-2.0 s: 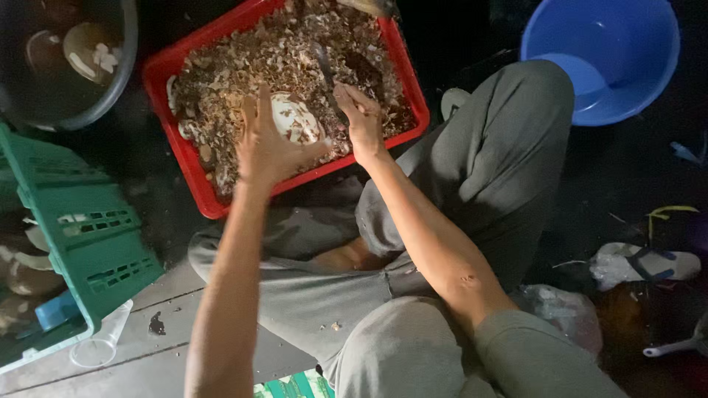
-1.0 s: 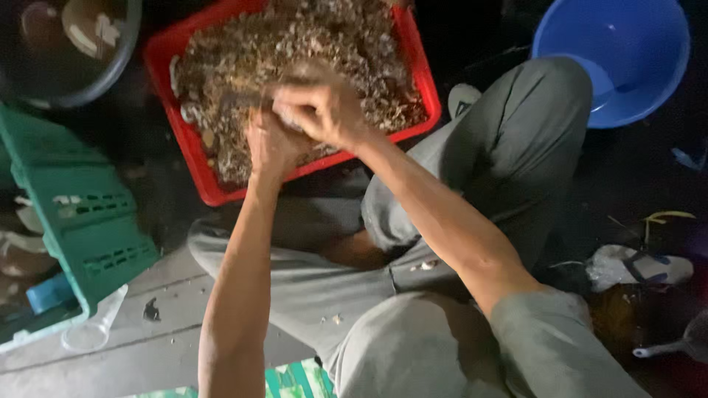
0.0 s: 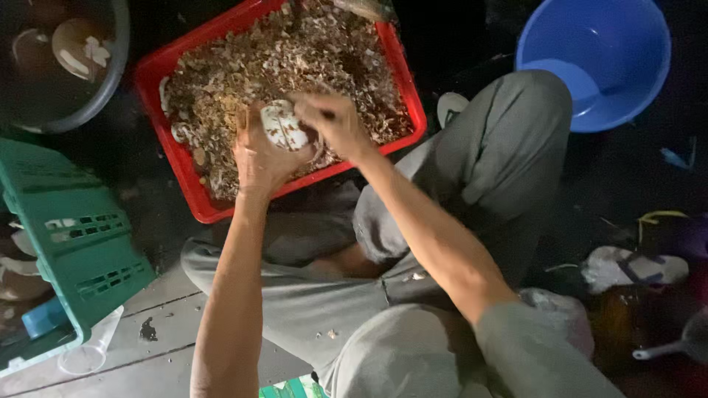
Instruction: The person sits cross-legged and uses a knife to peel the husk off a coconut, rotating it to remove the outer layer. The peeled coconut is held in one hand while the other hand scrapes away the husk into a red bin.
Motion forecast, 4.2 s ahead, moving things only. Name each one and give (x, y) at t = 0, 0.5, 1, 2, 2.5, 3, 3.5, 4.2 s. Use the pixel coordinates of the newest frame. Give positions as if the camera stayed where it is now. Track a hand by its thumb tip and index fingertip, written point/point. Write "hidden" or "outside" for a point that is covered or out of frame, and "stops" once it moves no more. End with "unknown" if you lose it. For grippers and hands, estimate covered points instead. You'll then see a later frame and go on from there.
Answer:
partly peeled coconut: (285, 126) (297, 134) (294, 130) (291, 129) (294, 127) (298, 133) (293, 118) (303, 128)
dark peeling knife: (301, 105) (303, 104) (282, 99) (288, 102) (320, 73) (281, 100) (290, 93) (291, 95)
left hand: (310, 141)/(265, 105) (317, 160)/(275, 83) (322, 139)/(275, 98) (316, 154)/(278, 148) (318, 144)/(270, 92) (304, 134)/(286, 114) (322, 129)/(267, 87) (326, 140)/(275, 98)
right hand: (299, 110)/(292, 100) (318, 105)/(308, 112) (286, 107)/(287, 103) (308, 119)/(306, 119) (334, 90)/(329, 84) (297, 109)/(295, 103) (306, 114)/(301, 105) (301, 104)/(296, 104)

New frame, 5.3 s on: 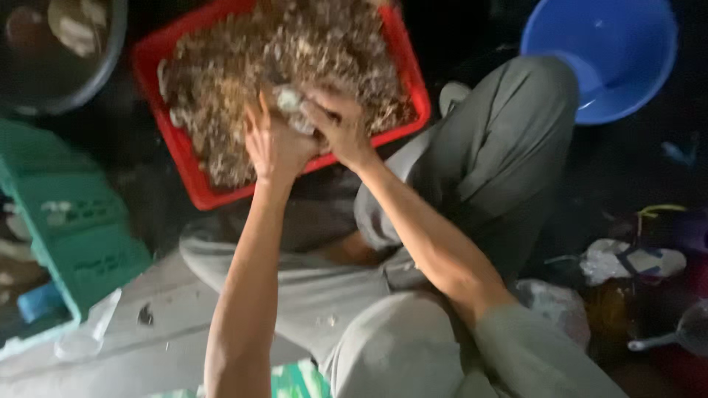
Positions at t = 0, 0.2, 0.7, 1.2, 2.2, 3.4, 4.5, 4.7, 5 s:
partly peeled coconut: (292, 109) (283, 118) (296, 129) (290, 116) (296, 120) (281, 114) (291, 119) (299, 125) (293, 119)
dark peeling knife: (288, 88) (306, 101) (310, 85) (274, 104) (271, 96) (263, 111) (279, 97) (278, 88) (282, 87)
left hand: (315, 117)/(264, 75) (319, 111)/(250, 75) (326, 157)/(281, 98) (324, 124)/(277, 90) (324, 130)/(276, 93) (314, 140)/(284, 88) (317, 141)/(268, 91) (320, 143)/(277, 93) (321, 134)/(263, 81)
right hand: (312, 99)/(306, 82) (317, 95)/(308, 92) (334, 101)/(328, 92) (304, 104)/(303, 104) (293, 104)/(292, 94) (299, 111)/(296, 107) (307, 108)/(304, 104) (284, 101)/(285, 100) (291, 102)/(289, 102)

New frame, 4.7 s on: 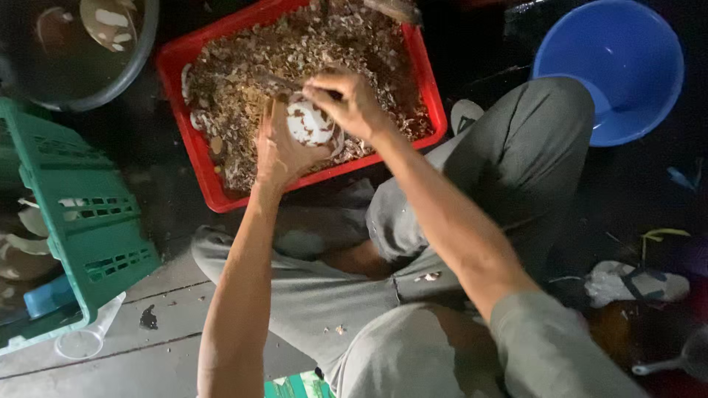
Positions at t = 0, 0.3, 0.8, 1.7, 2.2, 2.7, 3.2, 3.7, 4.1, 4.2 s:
partly peeled coconut: (309, 123) (304, 117) (308, 109) (298, 118) (289, 107) (294, 114) (301, 113) (313, 125) (308, 117) (309, 118)
dark peeling knife: (290, 85) (295, 85) (315, 84) (310, 96) (278, 105) (310, 88) (268, 98) (337, 69) (325, 71) (325, 73)
left hand: (329, 142)/(289, 90) (330, 133)/(276, 78) (323, 130)/(281, 79) (317, 146)/(306, 111) (324, 135)/(286, 102) (319, 129)/(251, 94) (334, 117)/(266, 103) (340, 140)/(305, 86) (330, 150)/(280, 89) (335, 141)/(284, 78)
right hand: (296, 99)/(297, 98) (303, 100)/(301, 100) (315, 101)/(309, 95) (321, 106)/(316, 93) (310, 112)/(306, 102) (321, 96)/(318, 88) (285, 99)/(282, 98) (352, 82)/(347, 82) (346, 84)/(337, 84) (345, 85)/(338, 83)

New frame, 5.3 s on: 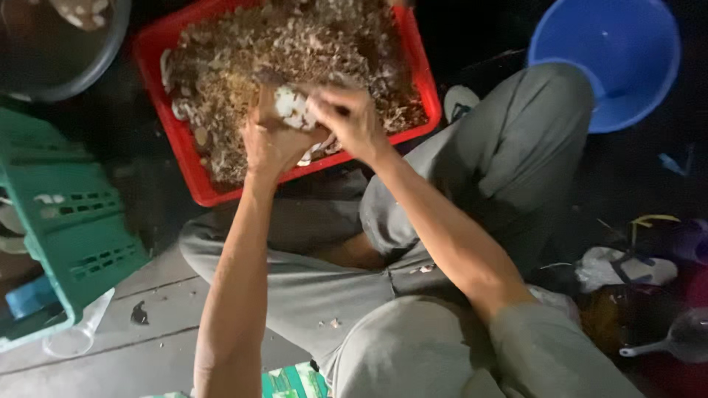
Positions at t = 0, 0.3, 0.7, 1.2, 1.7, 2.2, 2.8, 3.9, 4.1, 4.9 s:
partly peeled coconut: (292, 108) (290, 108) (309, 120) (303, 113) (305, 106) (309, 105) (294, 114) (302, 120) (301, 121) (302, 105)
dark peeling knife: (288, 85) (289, 89) (321, 69) (307, 87) (305, 78) (324, 73) (314, 79) (287, 90) (303, 92) (304, 83)
left hand: (327, 126)/(288, 86) (323, 122)/(292, 97) (329, 169)/(292, 71) (327, 124)/(291, 82) (328, 121)/(292, 85) (330, 128)/(303, 92) (329, 130)/(282, 79) (331, 132)/(284, 82) (335, 128)/(295, 79) (342, 120)/(286, 70)
right hand: (315, 101)/(308, 89) (317, 101)/(312, 87) (340, 86)/(333, 78) (309, 101)/(303, 95) (314, 95)/(308, 82) (321, 85)/(314, 74) (326, 87)/(319, 76) (316, 98)/(311, 90) (316, 100)/(308, 90) (323, 99)/(318, 83)

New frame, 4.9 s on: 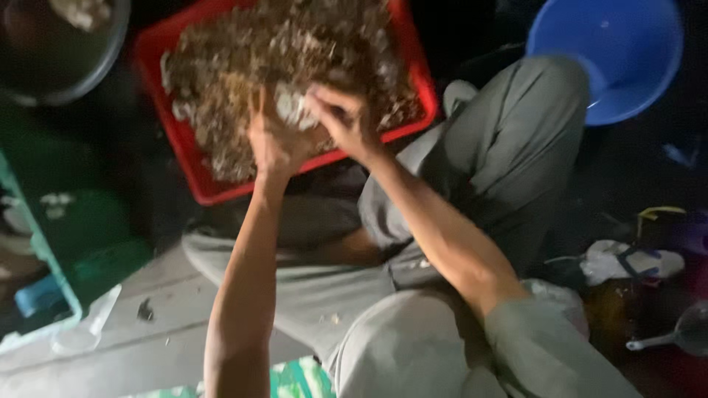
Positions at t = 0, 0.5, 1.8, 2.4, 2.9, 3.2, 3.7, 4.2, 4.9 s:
partly peeled coconut: (292, 107) (293, 106) (285, 118) (295, 119) (287, 110) (295, 114) (296, 121) (289, 118) (284, 112)
dark peeling knife: (292, 85) (286, 78) (296, 79) (337, 66) (268, 85) (301, 75) (306, 80) (254, 97) (302, 79)
left hand: (333, 120)/(273, 73) (331, 121)/(271, 68) (318, 127)/(271, 76) (321, 144)/(278, 75) (300, 124)/(264, 85) (322, 128)/(264, 80) (315, 153)/(283, 81) (312, 137)/(275, 81) (313, 134)/(265, 80)
right hand: (312, 100)/(307, 85) (310, 92)/(305, 80) (319, 87)/(309, 88) (347, 75)/(343, 61) (296, 97)/(288, 89) (310, 88)/(302, 75) (320, 90)/(312, 82) (281, 92)/(279, 88) (320, 87)/(310, 81)

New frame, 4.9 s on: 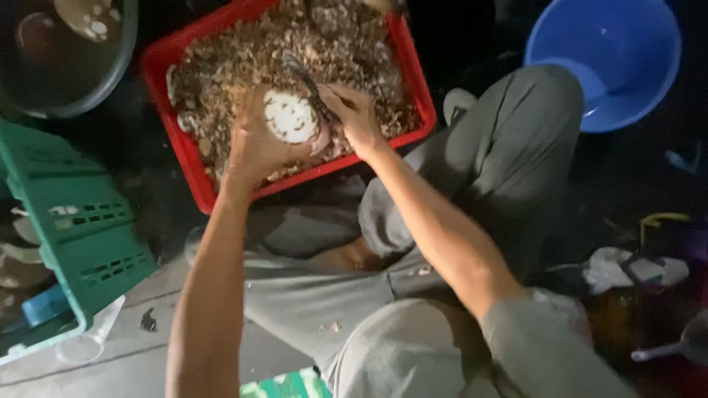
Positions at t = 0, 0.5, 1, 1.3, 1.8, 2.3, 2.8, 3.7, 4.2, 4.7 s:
partly peeled coconut: (291, 117) (299, 113) (296, 118) (295, 118) (291, 108) (304, 116) (310, 111) (290, 106) (298, 115) (308, 118)
dark peeling knife: (309, 85) (331, 78) (267, 94) (277, 88) (291, 81) (318, 89) (308, 77) (267, 118) (319, 89) (331, 79)
left hand: (318, 138)/(273, 85) (324, 134)/(266, 72) (324, 135)/(290, 84) (320, 134)/(286, 94) (323, 132)/(300, 101) (327, 130)/(280, 77) (333, 132)/(300, 95) (317, 120)/(285, 84) (328, 129)/(271, 86) (329, 156)/(288, 77)
right hand: (327, 92)/(317, 87) (342, 84)/(336, 73) (293, 93)/(294, 87) (301, 105)/(297, 97) (315, 105)/(310, 94) (325, 91)/(318, 85) (310, 90)/(307, 91) (298, 110)/(297, 107) (331, 81)/(324, 76) (341, 83)/(336, 81)

